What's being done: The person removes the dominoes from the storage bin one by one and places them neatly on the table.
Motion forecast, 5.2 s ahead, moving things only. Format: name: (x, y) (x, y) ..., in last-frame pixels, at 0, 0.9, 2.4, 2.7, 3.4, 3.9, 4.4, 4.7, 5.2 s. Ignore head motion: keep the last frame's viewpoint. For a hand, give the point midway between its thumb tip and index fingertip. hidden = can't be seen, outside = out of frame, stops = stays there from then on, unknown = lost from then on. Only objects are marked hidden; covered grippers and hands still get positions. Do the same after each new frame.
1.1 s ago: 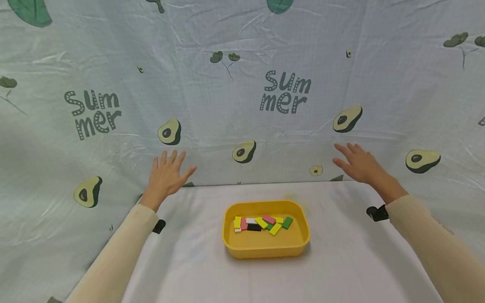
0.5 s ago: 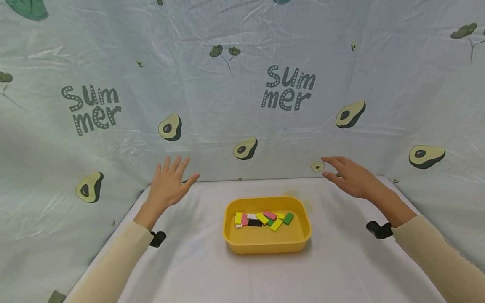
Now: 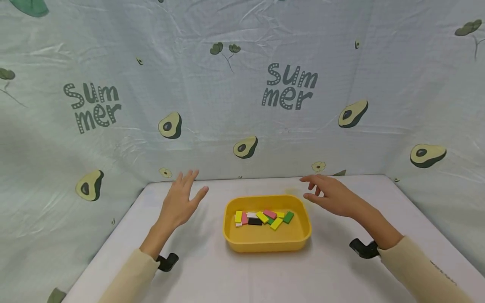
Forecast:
yellow domino: (262, 216) (262, 216) (261, 219) (261, 219) (261, 210) (267, 200) (275, 194) (282, 194) (290, 189)
left hand: (199, 180) (227, 196) (229, 207) stops
right hand: (299, 190) (261, 213) (256, 223) (256, 222) (257, 213) (262, 203) (272, 197) (278, 196) (286, 192)

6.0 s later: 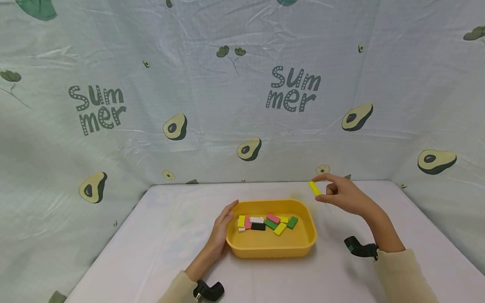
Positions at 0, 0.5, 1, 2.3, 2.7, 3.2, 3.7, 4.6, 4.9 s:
yellow domino: (314, 189) (321, 202) (323, 209) stops
right hand: (311, 191) (318, 203) (319, 210) (317, 212) (317, 212) (315, 206) (307, 200) (280, 208) (274, 214)

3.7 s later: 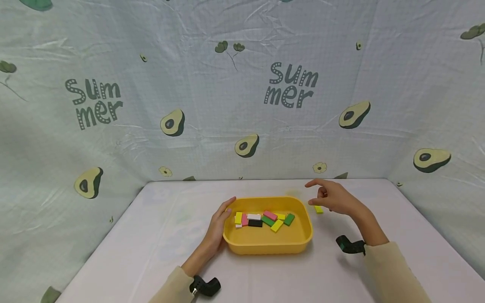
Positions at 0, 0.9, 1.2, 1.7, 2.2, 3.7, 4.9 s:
pink domino: (271, 215) (271, 215) (271, 215) (271, 215) (270, 215) (283, 202) (323, 193)
right hand: (304, 195) (277, 203) (272, 209) (267, 215) (265, 217) (277, 204) (315, 195)

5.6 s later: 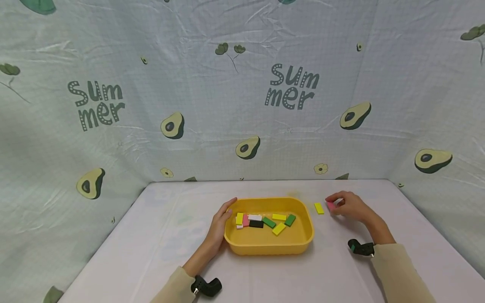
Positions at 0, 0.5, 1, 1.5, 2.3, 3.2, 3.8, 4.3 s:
right hand: (326, 207) (324, 203) (325, 203) (325, 201) (312, 191) (284, 198) (266, 214) (264, 225)

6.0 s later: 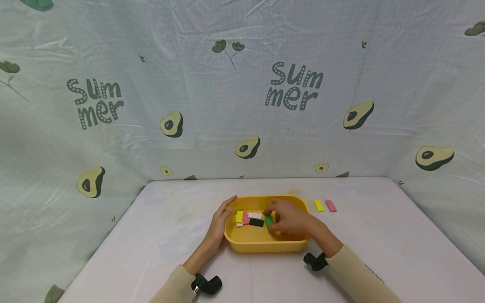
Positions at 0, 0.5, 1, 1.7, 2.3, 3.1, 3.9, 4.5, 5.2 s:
green domino: (269, 221) (275, 213) (289, 203) (304, 197) (323, 196) (339, 199) (343, 207) stops
right hand: (263, 223) (270, 214) (282, 207) (299, 199) (317, 197) (333, 200) (338, 207) stops

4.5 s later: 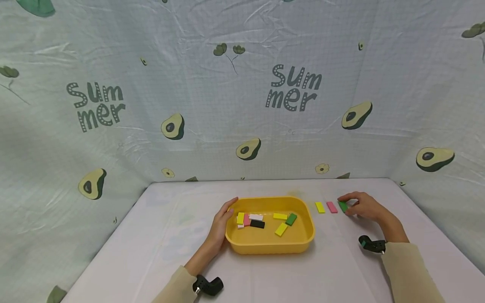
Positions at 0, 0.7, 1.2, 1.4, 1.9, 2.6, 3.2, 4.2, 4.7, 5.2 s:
yellow domino: (281, 229) (281, 229) (281, 229) (281, 229) (281, 229) (281, 229) (281, 229) (281, 229) (271, 225) (273, 227)
right hand: (339, 207) (339, 207) (339, 208) (340, 208) (337, 200) (315, 195) (286, 201) (276, 228) (267, 227) (266, 230)

